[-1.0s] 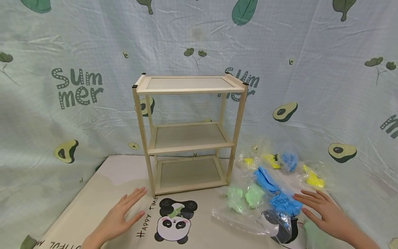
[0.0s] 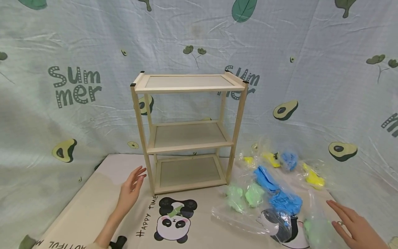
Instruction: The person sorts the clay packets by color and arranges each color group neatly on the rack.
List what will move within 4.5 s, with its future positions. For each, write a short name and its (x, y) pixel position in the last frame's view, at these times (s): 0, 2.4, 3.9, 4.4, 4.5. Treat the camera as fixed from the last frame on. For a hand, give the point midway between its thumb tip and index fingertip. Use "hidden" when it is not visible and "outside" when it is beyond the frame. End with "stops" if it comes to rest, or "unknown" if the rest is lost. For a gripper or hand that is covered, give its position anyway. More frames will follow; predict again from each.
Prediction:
green clay in clear bag: (317, 231) (315, 222) (287, 146) (281, 112) (278, 104)
left hand: (141, 171) (149, 168) stops
right hand: (324, 211) (310, 223) (288, 152) (282, 118) (279, 111)

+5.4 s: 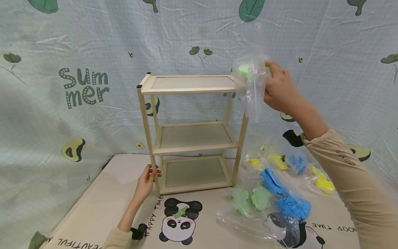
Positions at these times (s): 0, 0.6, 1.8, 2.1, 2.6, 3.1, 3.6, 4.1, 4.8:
green clay in clear bag: (249, 76) (228, 74) (214, 81) (199, 82) (180, 82) (167, 83) stops
right hand: (255, 82) (234, 80) (213, 94) (198, 94) (180, 94) (170, 94) (176, 93) (206, 119) (236, 155)

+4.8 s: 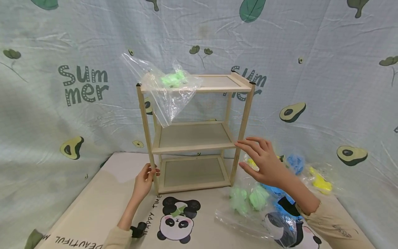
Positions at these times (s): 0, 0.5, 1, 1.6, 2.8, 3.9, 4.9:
green clay in clear bag: (239, 201) (239, 201) (239, 201) (239, 204) (237, 208) (236, 210) (234, 198)
right hand: (235, 155) (235, 181) (234, 196) (233, 202) (229, 210) (230, 212) (229, 204)

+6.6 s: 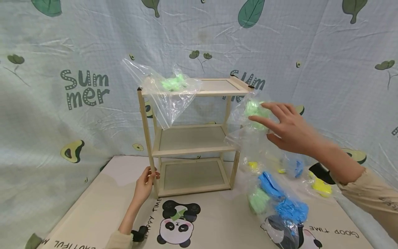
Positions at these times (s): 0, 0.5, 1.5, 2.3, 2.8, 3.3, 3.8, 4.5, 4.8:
green clay in clear bag: (255, 116) (253, 81) (233, 70) (223, 81) (219, 81) (206, 81) (203, 81) (208, 81) (208, 81)
right hand: (256, 126) (254, 89) (233, 73) (227, 88) (217, 93) (203, 85) (198, 84) (214, 90) (225, 97)

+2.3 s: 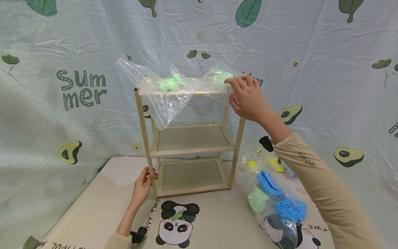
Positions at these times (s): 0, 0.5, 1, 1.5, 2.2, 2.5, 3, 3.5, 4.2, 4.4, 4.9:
green clay in clear bag: (221, 81) (217, 80) (204, 81) (201, 81) (206, 80) stops
right hand: (225, 88) (214, 93) (200, 85) (195, 84) (211, 90) (222, 97) (243, 127) (246, 164) (251, 183) (253, 185) (254, 186)

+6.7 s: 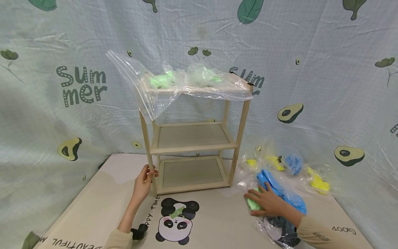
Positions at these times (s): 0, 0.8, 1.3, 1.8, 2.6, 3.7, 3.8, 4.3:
green clay in clear bag: (254, 202) (254, 202) (253, 196) (256, 184) (265, 168) (283, 128) (284, 122) (289, 97)
right hand: (243, 203) (244, 204) (243, 196) (244, 184) (257, 172) (277, 139) (278, 135) (283, 113)

